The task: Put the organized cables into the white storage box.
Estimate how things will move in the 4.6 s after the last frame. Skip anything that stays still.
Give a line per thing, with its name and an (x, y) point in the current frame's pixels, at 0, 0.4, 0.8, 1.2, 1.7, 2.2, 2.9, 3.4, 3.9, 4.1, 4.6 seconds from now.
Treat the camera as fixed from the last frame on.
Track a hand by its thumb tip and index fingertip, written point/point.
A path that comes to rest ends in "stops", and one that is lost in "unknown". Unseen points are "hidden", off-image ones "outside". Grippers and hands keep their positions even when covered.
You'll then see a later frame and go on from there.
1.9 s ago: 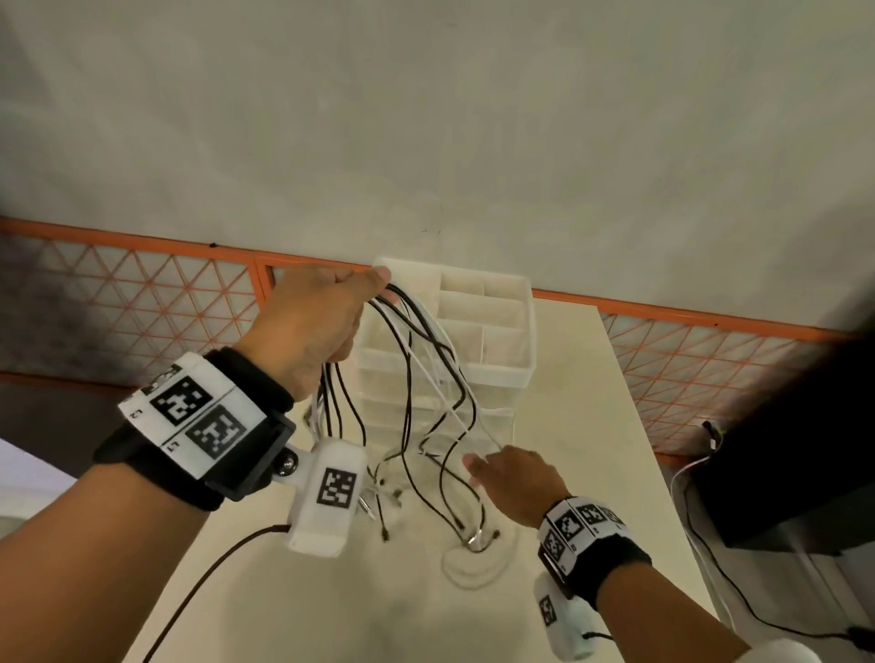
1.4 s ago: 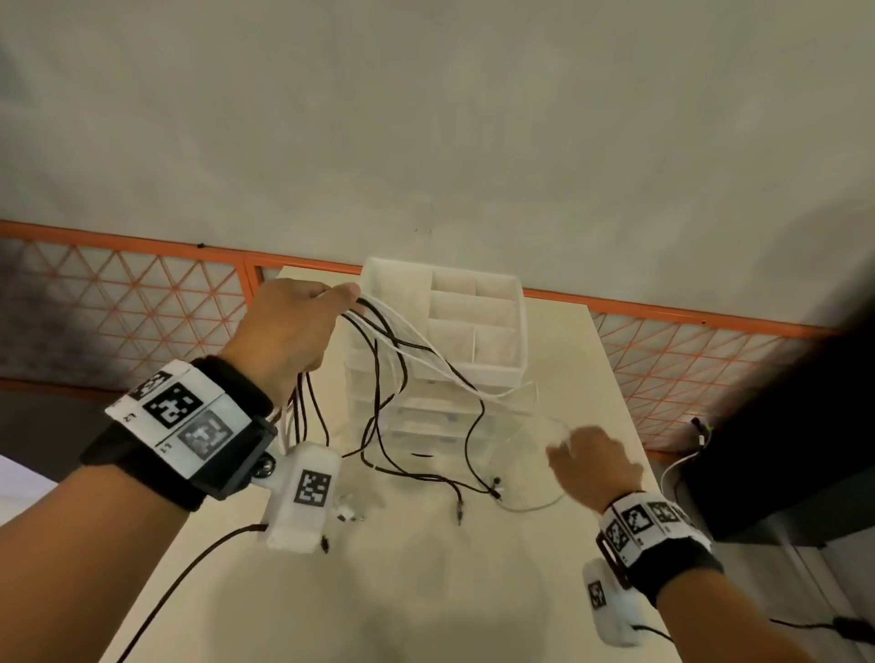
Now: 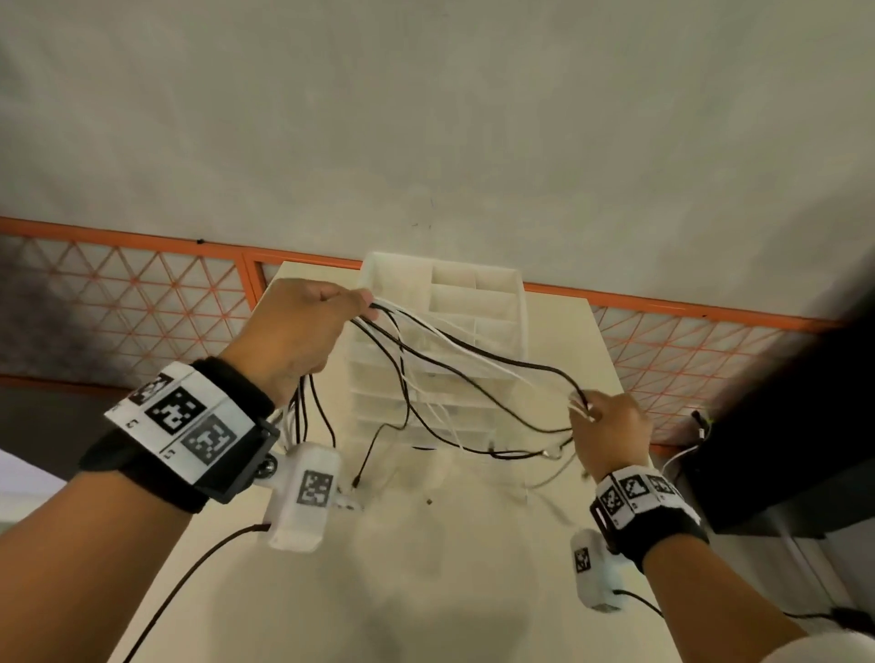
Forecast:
bundle of black and white cables: (417, 369) (413, 363) (401, 355) (391, 349) (403, 386) (406, 364) (412, 365) (419, 372) (420, 352) (403, 337) (440, 408)
left hand: (368, 284)/(380, 311) (380, 268)/(393, 294) (359, 243)/(376, 268) (346, 234)/(365, 258) (409, 286)/(424, 312) (387, 262)/(405, 291) (392, 275)/(402, 302) (393, 284)/(407, 312) (385, 240)/(404, 269) (374, 212)/(397, 245) (467, 314)/(453, 344)
right hand: (572, 401)/(572, 406) (544, 442)/(557, 430) (554, 463)/(570, 474) (563, 472)/(582, 500) (457, 348)/(465, 307) (494, 440)/(497, 439) (481, 457)/(500, 472) (517, 454)/(560, 475) (518, 450)/(531, 443) (527, 480)/(546, 457) (452, 375)/(477, 395)

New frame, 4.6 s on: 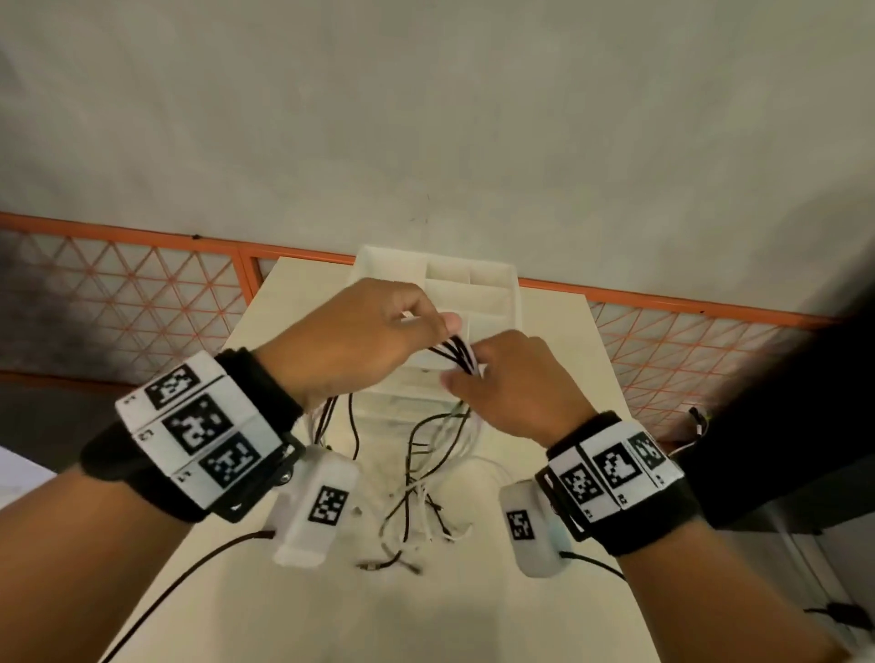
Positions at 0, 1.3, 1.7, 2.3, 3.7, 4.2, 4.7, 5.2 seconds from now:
bundle of black and white cables: (431, 403) (446, 460) (455, 429) (433, 432) (427, 434) (432, 425) (435, 425) (451, 434)
left hand: (457, 308)/(443, 339) (379, 373)/(328, 415) (442, 424)/(433, 427) (422, 440)/(434, 435) (406, 377)/(415, 405) (415, 382)/(425, 417) (399, 379)/(394, 400) (463, 355)/(452, 425)
right hand: (444, 370)/(469, 391) (546, 519)/(527, 474) (428, 440)/(423, 353) (420, 438)/(385, 423) (405, 447)/(402, 387) (406, 428)/(390, 406) (401, 424)/(394, 418) (417, 424)/(407, 434)

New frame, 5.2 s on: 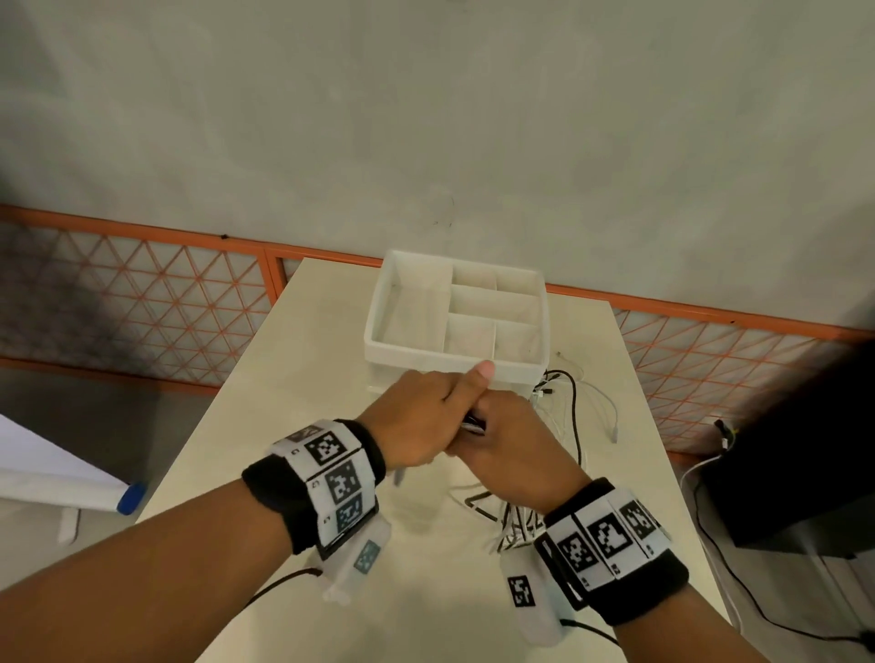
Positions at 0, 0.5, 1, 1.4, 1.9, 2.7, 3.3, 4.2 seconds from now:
bundle of black and white cables: (479, 444) (483, 411) (481, 370) (446, 419) (462, 423) (444, 439) (433, 402) (423, 368)
left hand: (493, 365)/(479, 435) (460, 369)/(439, 414) (448, 325)/(474, 365) (478, 358)/(482, 386) (488, 395)/(492, 415) (468, 479)/(453, 463) (466, 340)/(462, 396) (467, 340)/(469, 357)
right hand: (444, 433)/(434, 443) (500, 406)/(476, 400) (505, 367)/(484, 366) (485, 398)/(455, 376) (479, 376)/(461, 334) (507, 420)/(524, 434) (484, 382)/(476, 358) (430, 461)/(430, 450)

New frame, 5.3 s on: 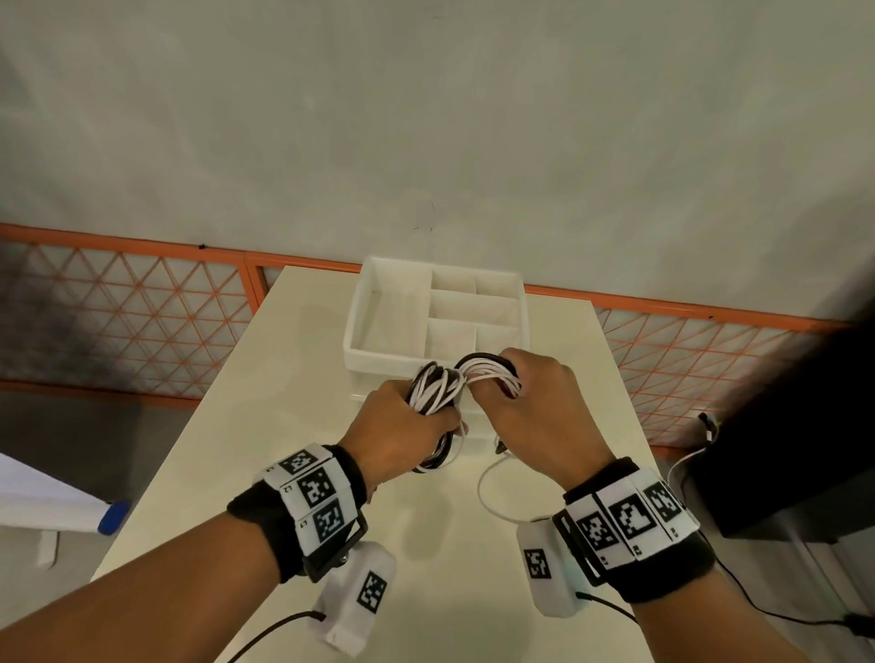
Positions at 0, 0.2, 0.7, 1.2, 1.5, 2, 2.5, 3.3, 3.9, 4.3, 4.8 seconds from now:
bundle of black and white cables: (444, 396) (433, 396) (420, 404) (392, 392) (370, 370) (448, 438) (391, 410) (411, 404) (406, 414) (413, 420) (417, 410)
left hand: (457, 412)/(461, 420) (447, 410)/(455, 410) (473, 350)/(478, 401) (439, 365)/(443, 373) (406, 348)/(405, 336) (465, 469)/(467, 449) (439, 369)/(433, 385) (456, 364)/(468, 379) (449, 376)/(451, 387) (458, 398)/(467, 395) (453, 408)/(468, 397)
right hand: (478, 375)/(499, 400) (467, 376)/(461, 383) (446, 394)/(433, 349) (417, 426)/(404, 367) (441, 431)/(425, 417) (473, 433)/(490, 446) (482, 383)/(459, 396) (432, 394)/(423, 413) (477, 372)/(461, 375) (440, 417)/(431, 420) (393, 473)/(426, 333)

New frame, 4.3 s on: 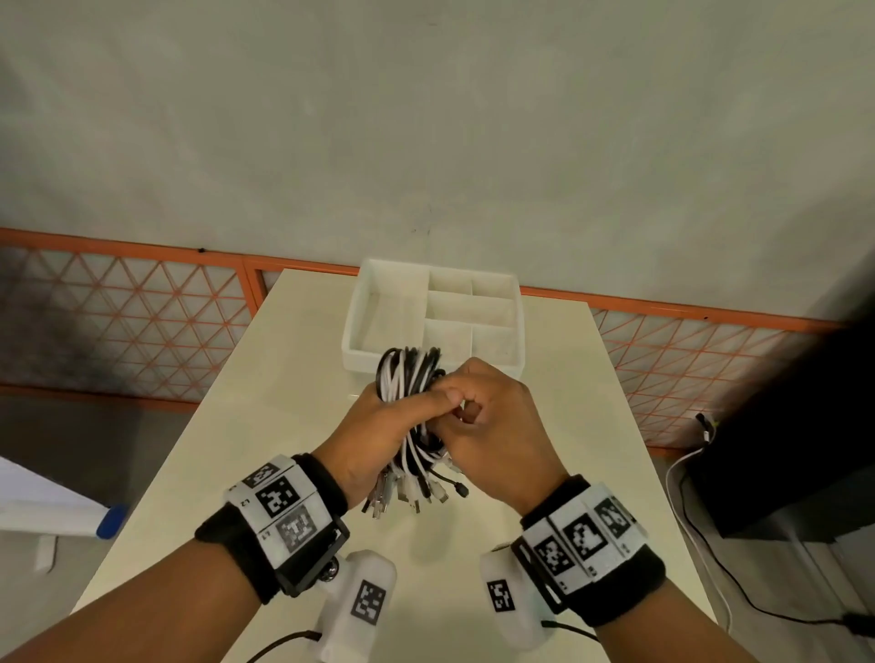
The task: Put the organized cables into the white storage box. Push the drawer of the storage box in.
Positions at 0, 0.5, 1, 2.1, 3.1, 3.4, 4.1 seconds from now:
bundle of black and white cables: (410, 417) (415, 407) (418, 427) (462, 456) (409, 459) (415, 447) (430, 431)
left hand: (454, 395)/(464, 393) (450, 405)/(465, 395) (443, 441)/(434, 418) (437, 463)/(433, 473) (392, 452)/(410, 440) (404, 466)/(407, 456) (422, 460)/(413, 430)
right hand: (437, 414)/(429, 417) (391, 469)/(423, 333) (401, 483)/(409, 384) (461, 497)/(463, 417) (425, 481)/(396, 432) (407, 472)/(401, 440) (439, 479)/(441, 454)

